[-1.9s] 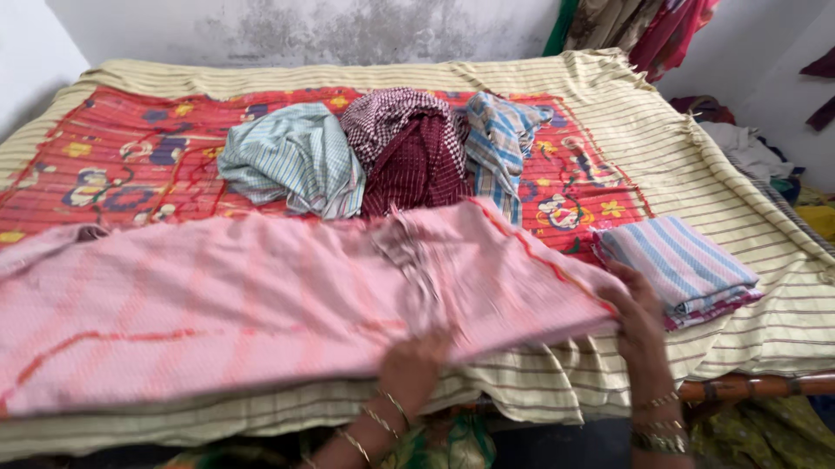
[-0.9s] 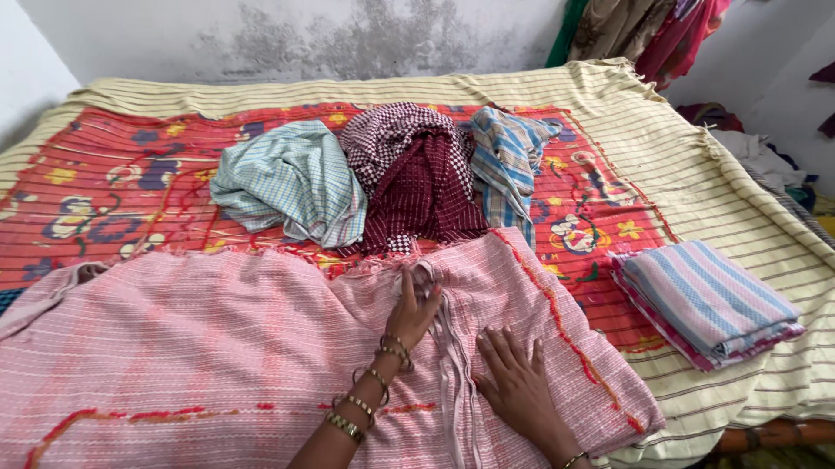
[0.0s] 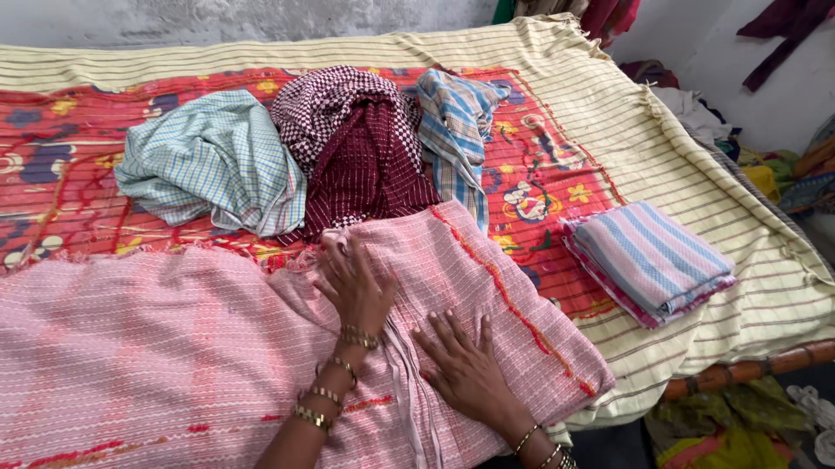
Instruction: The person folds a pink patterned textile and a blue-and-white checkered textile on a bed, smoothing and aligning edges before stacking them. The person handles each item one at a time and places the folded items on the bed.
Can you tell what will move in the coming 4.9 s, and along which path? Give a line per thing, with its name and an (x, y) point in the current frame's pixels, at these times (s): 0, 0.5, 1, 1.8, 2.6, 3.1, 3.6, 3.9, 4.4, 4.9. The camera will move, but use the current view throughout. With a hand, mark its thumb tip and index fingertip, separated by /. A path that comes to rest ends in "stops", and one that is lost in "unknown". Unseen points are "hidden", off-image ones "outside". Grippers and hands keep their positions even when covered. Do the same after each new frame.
pink embroidered textile: (287, 352) (248, 384) (235, 379) (288, 367) (313, 366) (327, 364) (292, 357) (319, 356) (214, 404) (175, 407)
left hand: (392, 265)/(351, 232) (319, 315)/(304, 292) (312, 311)/(301, 296) (528, 406)/(522, 371) (607, 427)/(563, 340) (612, 419)/(586, 349) (618, 395)/(614, 355) (678, 361)/(667, 331) (487, 436)/(482, 385) outside/(272, 440)
right hand: (419, 371)/(415, 329) (465, 294)/(474, 269) (474, 247)/(491, 238) (468, 258)/(478, 243) (492, 234)/(489, 235) (480, 250)/(489, 241) (538, 241)/(529, 217) (581, 187)/(570, 183) (458, 204)/(461, 198) (253, 310)/(272, 279)

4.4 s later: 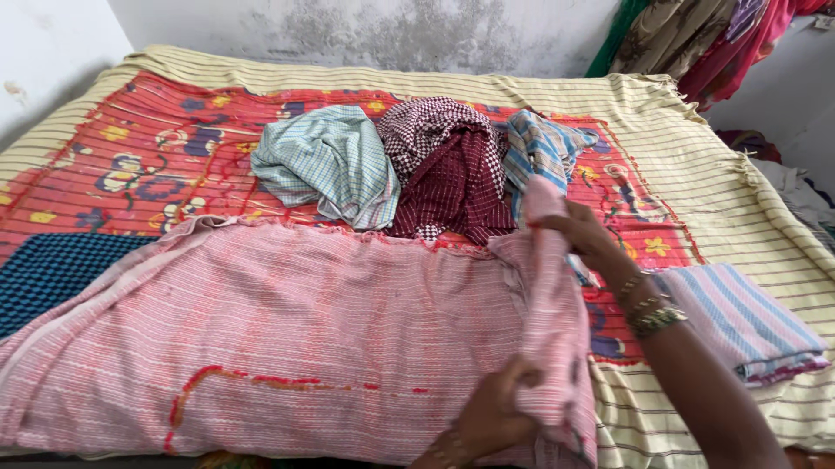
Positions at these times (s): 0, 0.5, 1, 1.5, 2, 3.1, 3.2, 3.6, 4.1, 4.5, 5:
pink embroidered textile: (313, 345) (275, 347) (270, 341) (281, 342) (281, 345) (289, 340) (286, 340) (287, 345) (291, 342) (287, 339) (405, 350)
left hand: (538, 425)/(539, 379) (347, 428)/(340, 397) (399, 419)/(390, 375) (429, 397)/(399, 343) (433, 413)/(406, 365) (442, 428)/(426, 372) (444, 423)/(425, 367) (416, 422)/(378, 362) (535, 452)/(503, 383) (505, 420)/(506, 381) (632, 423)/(634, 387)
right hand: (537, 225)/(539, 221) (347, 284)/(363, 263) (390, 335)/(396, 295) (394, 356)/(390, 315) (439, 299)/(450, 266) (372, 277)/(394, 241) (368, 295)/(382, 258) (436, 339)/(460, 299) (496, 290)/(502, 291) (480, 286)/(479, 282) (563, 265)/(552, 264)

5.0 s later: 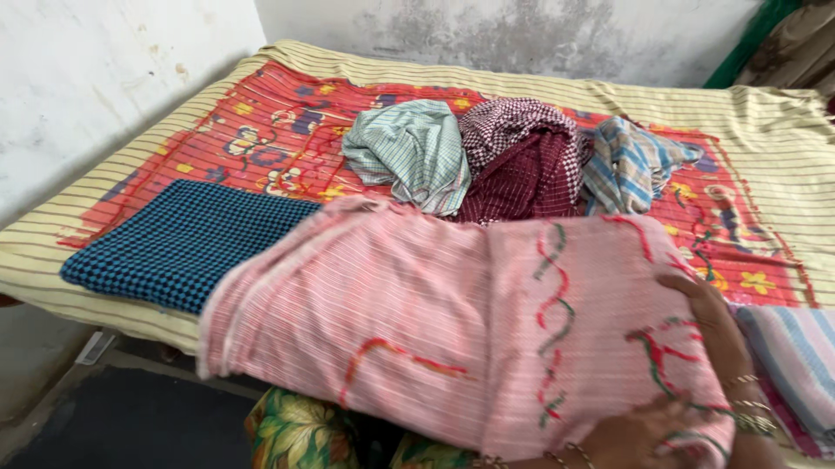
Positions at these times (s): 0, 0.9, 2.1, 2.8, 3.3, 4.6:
pink embroidered textile: (463, 332) (480, 329) (471, 323) (466, 314) (467, 334) (449, 319)
left hand: (698, 461)/(709, 425) (443, 300)/(437, 265) (275, 312)/(244, 294) (238, 340)/(228, 340) (207, 342)/(207, 346) (568, 449)/(575, 377)
right hand: (648, 283)/(636, 281) (502, 319)/(510, 289) (517, 311)/(509, 289) (514, 306)/(504, 282) (516, 311)/(510, 291) (588, 298)/(581, 269)

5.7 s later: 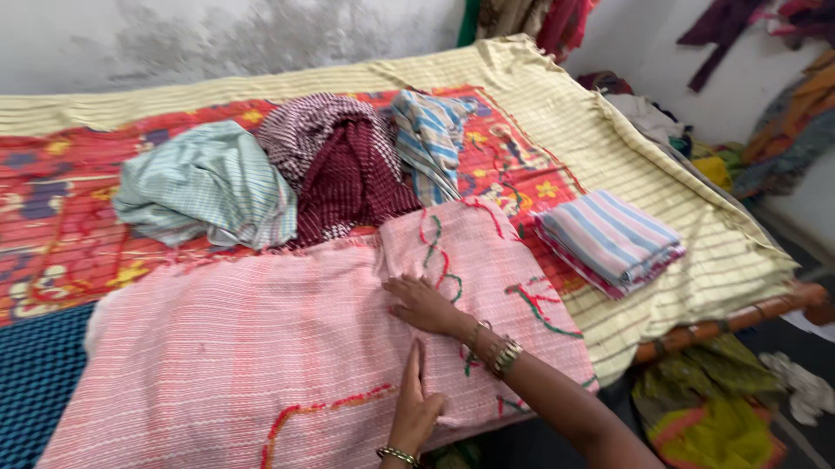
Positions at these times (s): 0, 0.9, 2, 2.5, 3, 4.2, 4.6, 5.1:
pink embroidered textile: (333, 349) (345, 341) (341, 340) (330, 342) (340, 344) (243, 385) (250, 382) (260, 373)
left hand: (440, 398)/(416, 340) (457, 394)/(427, 343) (456, 408)/(427, 360) (478, 413)/(438, 343) (482, 417)/(446, 345) (243, 404)/(247, 378) (237, 376)/(262, 357) (278, 358)/(294, 349)
right hand: (389, 309)/(385, 285) (532, 393)/(506, 373) (509, 400)/(495, 379) (486, 315)/(500, 279) (559, 309)/(585, 303) (256, 418)/(241, 371) (370, 340)/(361, 321) (396, 335)/(403, 308)

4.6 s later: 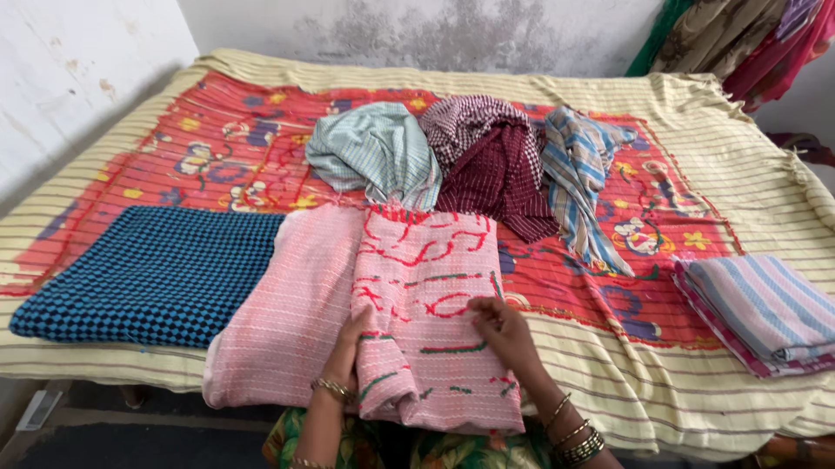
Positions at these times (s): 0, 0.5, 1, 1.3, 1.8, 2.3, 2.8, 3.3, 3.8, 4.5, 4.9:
pink embroidered textile: (368, 317) (373, 314) (379, 309) (371, 314) (364, 301) (379, 304) (368, 310) (366, 307) (367, 316) (378, 320) (377, 318)
left hand: (363, 306)/(379, 301) (387, 309)/(401, 306) (402, 303)/(416, 307) (394, 373)/(368, 321) (383, 386)/(387, 336) (407, 361)/(409, 315) (367, 382)/(370, 338) (365, 391)/(372, 341) (364, 411)/(364, 361) (510, 399)/(511, 375) (502, 394)/(499, 369)
right hand: (474, 320)/(470, 301) (498, 325)/(507, 305) (502, 334)/(517, 304) (466, 269)/(482, 241) (409, 226)/(424, 221) (470, 197)/(485, 195) (448, 216)/(458, 195) (419, 263)/(423, 231) (398, 259)/(402, 225) (480, 296)/(486, 271) (487, 296)/(508, 270)

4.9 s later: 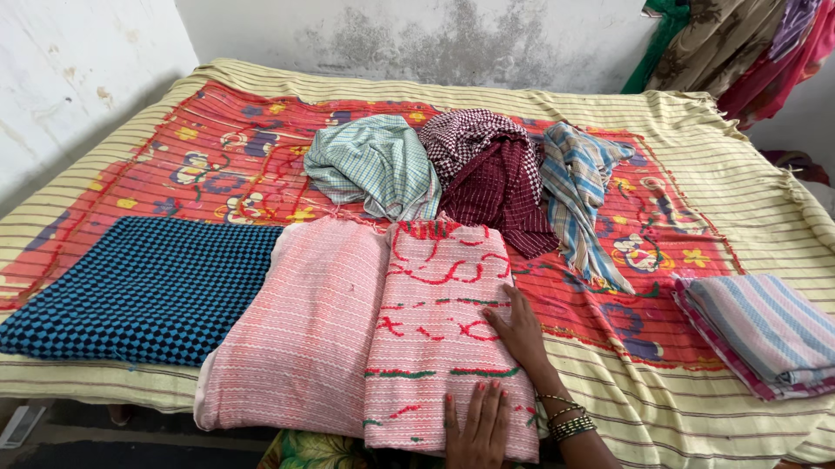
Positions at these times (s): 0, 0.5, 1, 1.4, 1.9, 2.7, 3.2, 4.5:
pink embroidered textile: (376, 336) (374, 334) (396, 336) (477, 362) (433, 347) (417, 342) (422, 341) (410, 339)
left hand: (504, 417)/(501, 390) (519, 441)/(501, 389) (536, 437)/(527, 385) (598, 467)/(585, 403) (382, 454)/(367, 413) (428, 379)/(387, 333) (393, 276)/(372, 253) (419, 311)/(402, 281)
right hand: (487, 313)/(508, 287) (494, 294)/(508, 293) (525, 295)/(524, 289) (594, 276)/(594, 262) (414, 277)/(425, 252) (417, 365)/(411, 317) (431, 349)/(418, 324) (420, 271)/(429, 244)

